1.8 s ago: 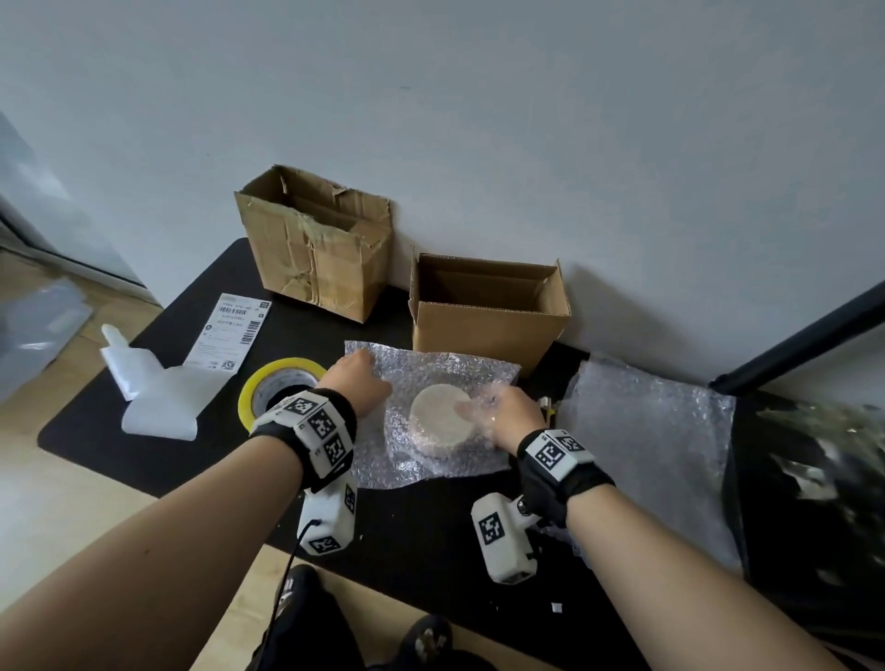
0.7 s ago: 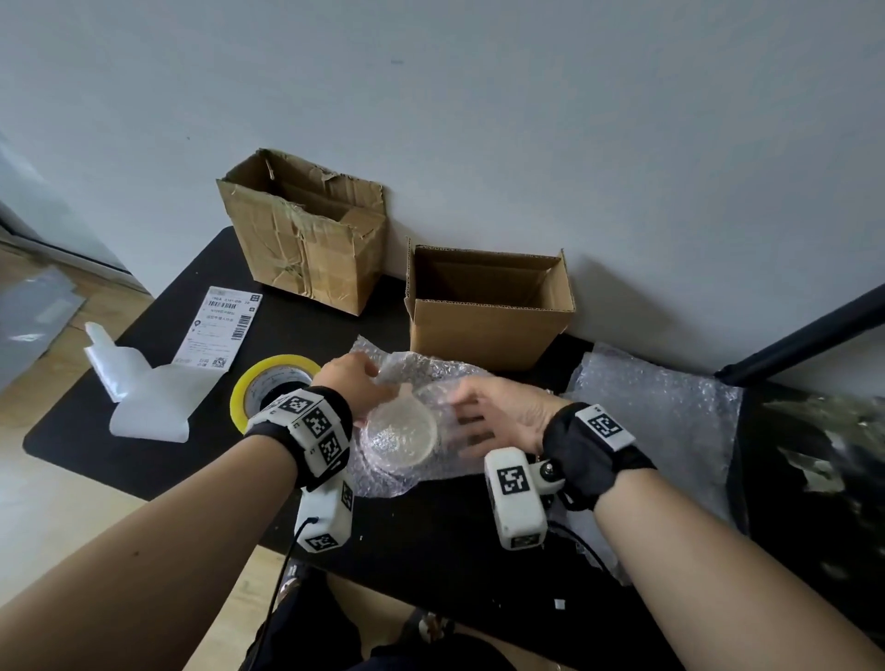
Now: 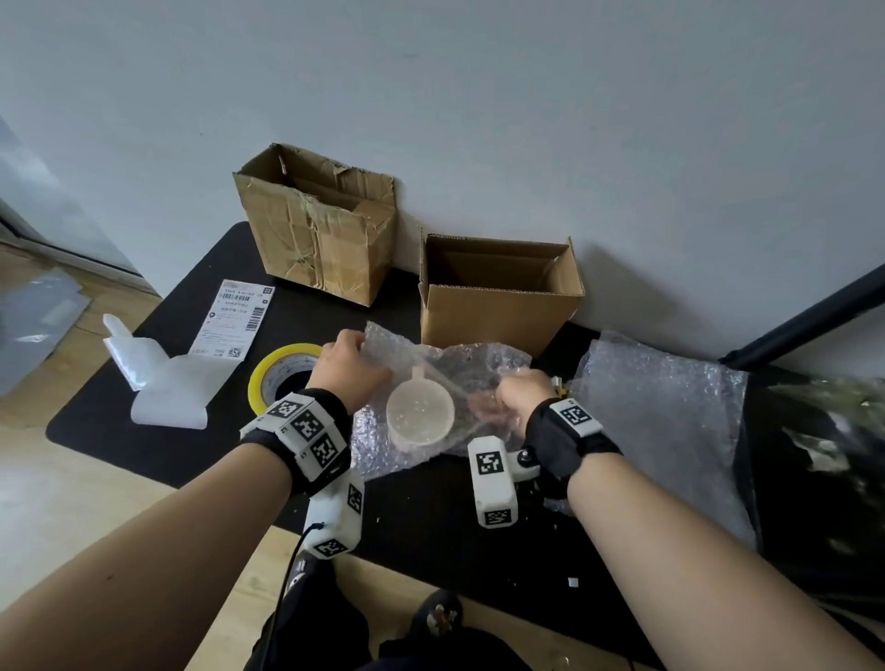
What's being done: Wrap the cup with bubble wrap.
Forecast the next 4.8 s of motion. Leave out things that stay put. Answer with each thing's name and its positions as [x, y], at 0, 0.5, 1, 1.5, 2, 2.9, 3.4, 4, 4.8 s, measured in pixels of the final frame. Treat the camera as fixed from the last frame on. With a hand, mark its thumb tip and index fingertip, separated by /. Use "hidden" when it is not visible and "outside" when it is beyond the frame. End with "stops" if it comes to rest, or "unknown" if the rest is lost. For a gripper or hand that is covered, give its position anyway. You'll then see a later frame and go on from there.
pink and white cup: [420, 412] [423, 418] [426, 413] [431, 380] [408, 393] [391, 393] [440, 437] [460, 451] [462, 447]
crumpled bubble wrap sheet: [431, 398] [438, 400] [437, 396] [454, 380] [448, 390] [424, 379] [451, 411] [467, 397] [465, 404]
left hand: [390, 367]/[362, 335] [409, 398]/[382, 400] [410, 399]/[401, 408] [431, 385]/[411, 387] [415, 387]/[384, 382] [390, 378]/[384, 376] [432, 422]/[425, 425] [434, 373]/[425, 380] [448, 384]/[437, 393]
right hand: [498, 402]/[483, 382] [459, 410]/[463, 410] [448, 423]/[453, 429] [445, 388]/[454, 392] [500, 358]/[491, 365] [514, 361]/[519, 433] [468, 403]/[464, 406] [498, 394]/[491, 393] [486, 390]/[491, 412]

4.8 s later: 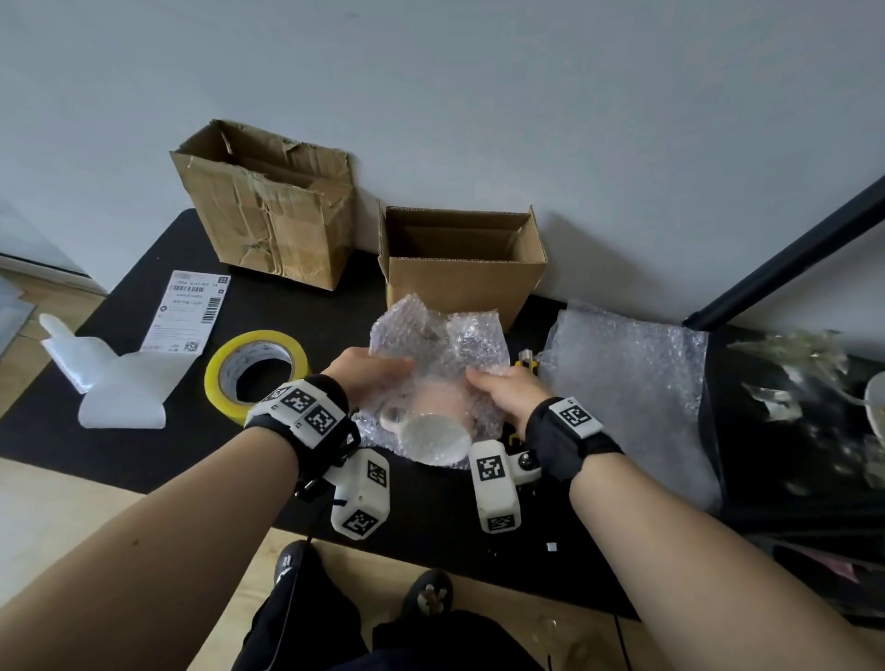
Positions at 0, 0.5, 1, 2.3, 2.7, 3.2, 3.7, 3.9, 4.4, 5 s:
pink and white cup: [434, 425] [438, 418] [442, 402] [443, 382] [441, 383] [436, 382] [444, 383] [448, 397] [451, 358] [467, 340]
crumpled bubble wrap sheet: [436, 382] [433, 393] [426, 391] [444, 352] [439, 359] [436, 376] [454, 382] [448, 391] [441, 356] [454, 343]
left hand: [417, 363]/[407, 373] [383, 358]/[378, 382] [381, 350]/[382, 372] [403, 331]/[404, 337] [392, 324]/[394, 347] [386, 339]/[389, 317] [432, 406]/[439, 355] [444, 399]/[439, 366] [455, 354]/[442, 343] [471, 333]/[457, 334]
right hand: [456, 367]/[463, 389] [503, 380]/[510, 376] [430, 382]/[445, 351] [479, 362]/[471, 359] [480, 342]/[481, 356] [483, 364]/[488, 371] [530, 359]/[519, 350] [470, 330]/[479, 311] [508, 315]/[489, 310] [508, 298]/[512, 314]

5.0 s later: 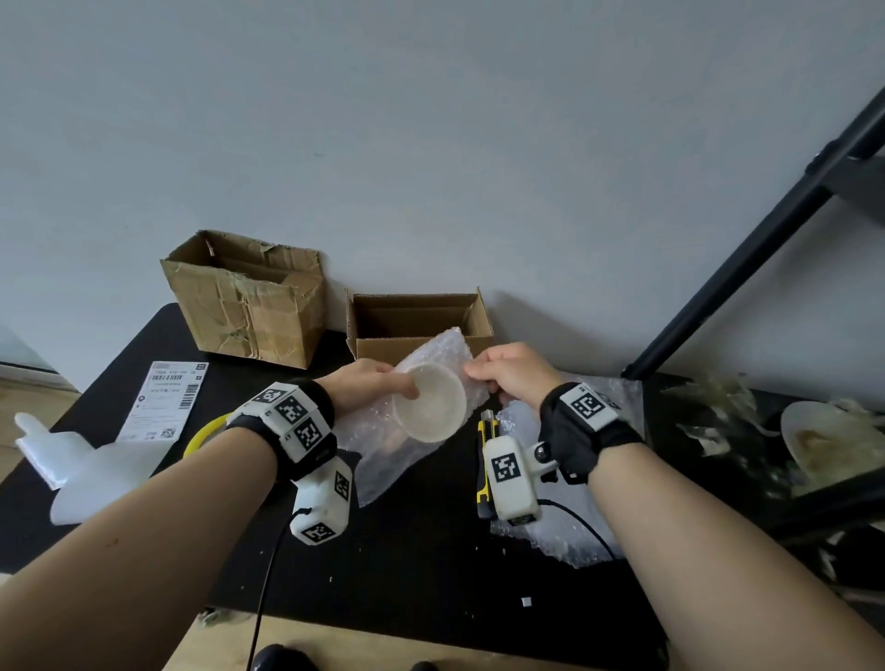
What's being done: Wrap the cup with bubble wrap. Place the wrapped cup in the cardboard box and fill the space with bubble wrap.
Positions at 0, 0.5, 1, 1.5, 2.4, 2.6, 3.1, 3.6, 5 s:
pink and white cup: [426, 404] [432, 368] [458, 285] [432, 285] [422, 340] [426, 341] [416, 366] [416, 359] [408, 394]
crumpled bubble wrap sheet: [415, 408] [423, 365] [443, 303] [429, 304] [422, 366] [430, 362] [423, 382] [428, 380] [420, 410]
small neat cardboard box: [418, 329] [418, 329] [418, 329] [418, 329] [418, 329] [418, 329] [418, 329] [418, 329] [405, 375]
left hand: [427, 398]/[418, 400] [431, 355]/[435, 353] [380, 274]/[374, 267] [374, 342]/[377, 283] [369, 367]/[388, 293] [356, 369]/[380, 302] [351, 367]/[381, 293] [394, 322]/[393, 319] [359, 402]/[392, 318]
right hand: [458, 365]/[463, 379] [460, 357]/[444, 339] [476, 259]/[483, 277] [446, 267]/[450, 277] [439, 318]/[437, 328] [433, 313]/[447, 322] [428, 352]/[440, 359] [431, 353]/[428, 345] [434, 411]/[429, 329]

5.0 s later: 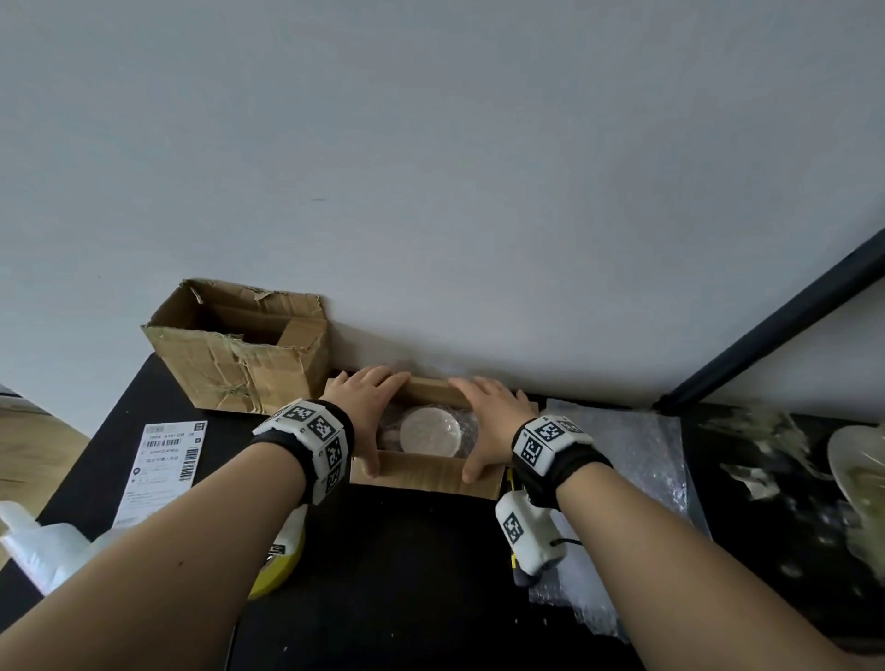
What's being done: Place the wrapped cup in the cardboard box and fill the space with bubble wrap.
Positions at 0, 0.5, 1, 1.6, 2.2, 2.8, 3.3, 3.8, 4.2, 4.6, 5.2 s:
small neat cardboard box: [429, 440] [429, 445] [425, 468] [429, 446] stops
clear bubble wrap sheet: [615, 498] [615, 498] [615, 498] [615, 498] [618, 506] [619, 395] [443, 439] [408, 437] [413, 428] [424, 429] [449, 429]
left hand: [379, 472]/[408, 367] [369, 469]/[403, 374] [397, 506]/[402, 391] [541, 444]/[548, 404] [550, 438]/[550, 403] [489, 275]/[476, 292] [370, 393]/[393, 351] [381, 414]/[392, 396] [383, 454]/[397, 408] [380, 430]/[396, 417] [406, 428]/[417, 391]
right hand: [464, 478]/[449, 377] [480, 485]/[462, 387] [476, 503]/[468, 396] [575, 488]/[583, 466] [595, 500]/[587, 490] [585, 384]/[550, 379] [487, 422]/[478, 425] [461, 448]/[453, 435] [474, 445]/[475, 442] [507, 418]/[497, 409] [543, 419]/[534, 422]

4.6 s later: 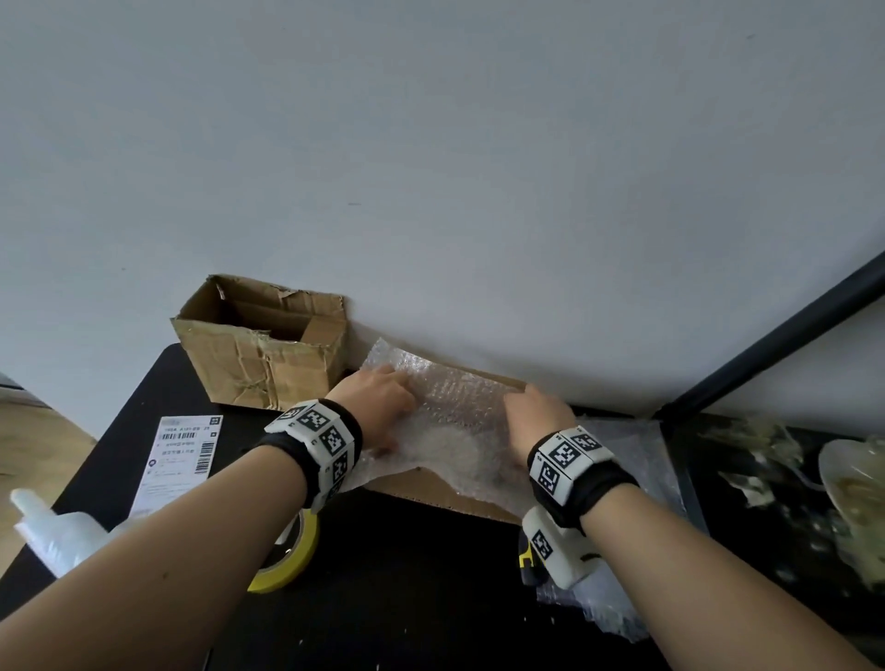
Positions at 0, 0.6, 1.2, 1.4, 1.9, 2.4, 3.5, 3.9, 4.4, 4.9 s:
clear bubble wrap sheet: [441, 429] [468, 431] [452, 441] [448, 441] [449, 450] [452, 452] [446, 445] [445, 452] [441, 452] [468, 460]
left hand: [400, 428]/[414, 416] [427, 426]/[436, 392] [429, 443]/[437, 408] [422, 424]/[431, 400] [421, 444]/[419, 430] [425, 459]/[417, 423] [417, 433]/[418, 423] [404, 436]/[401, 441] [406, 437]/[403, 438] [507, 432]/[511, 411]
right hand: [523, 420]/[512, 411] [558, 421]/[548, 425] [477, 456]/[475, 437] [477, 447]/[468, 432] [462, 463]/[461, 441] [504, 445]/[503, 436] [487, 441]/[478, 439] [495, 458]/[493, 461] [487, 447]/[481, 452] [609, 429]/[593, 428]

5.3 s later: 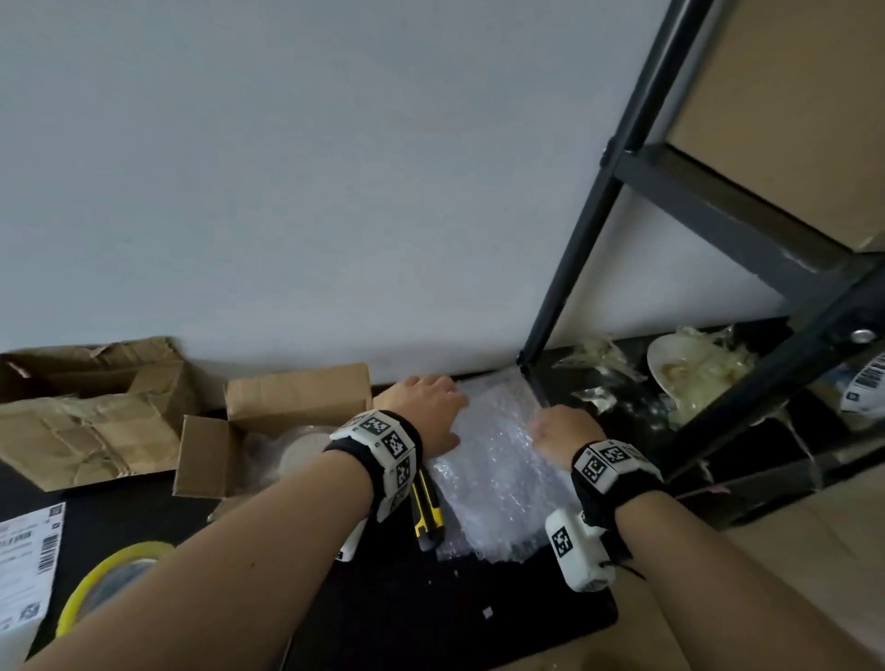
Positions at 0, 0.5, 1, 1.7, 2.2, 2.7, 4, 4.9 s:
clear bubble wrap sheet: [494, 466] [494, 462] [501, 440] [473, 332] [348, 357] [295, 437] [316, 452] [309, 452]
left hand: [464, 431]/[474, 394] [485, 441]/[485, 409] [483, 382]/[472, 364] [387, 277]/[389, 290] [261, 306]/[253, 311] [222, 408]/[209, 418] [280, 440]/[289, 432] [274, 462]/[274, 439]
right hand: [541, 441]/[537, 443] [527, 456]/[535, 427] [541, 393]/[535, 395] [542, 335]/[546, 337] [426, 367]/[430, 357] [369, 402]/[363, 403] [340, 451]/[335, 430] [354, 454]/[357, 431]

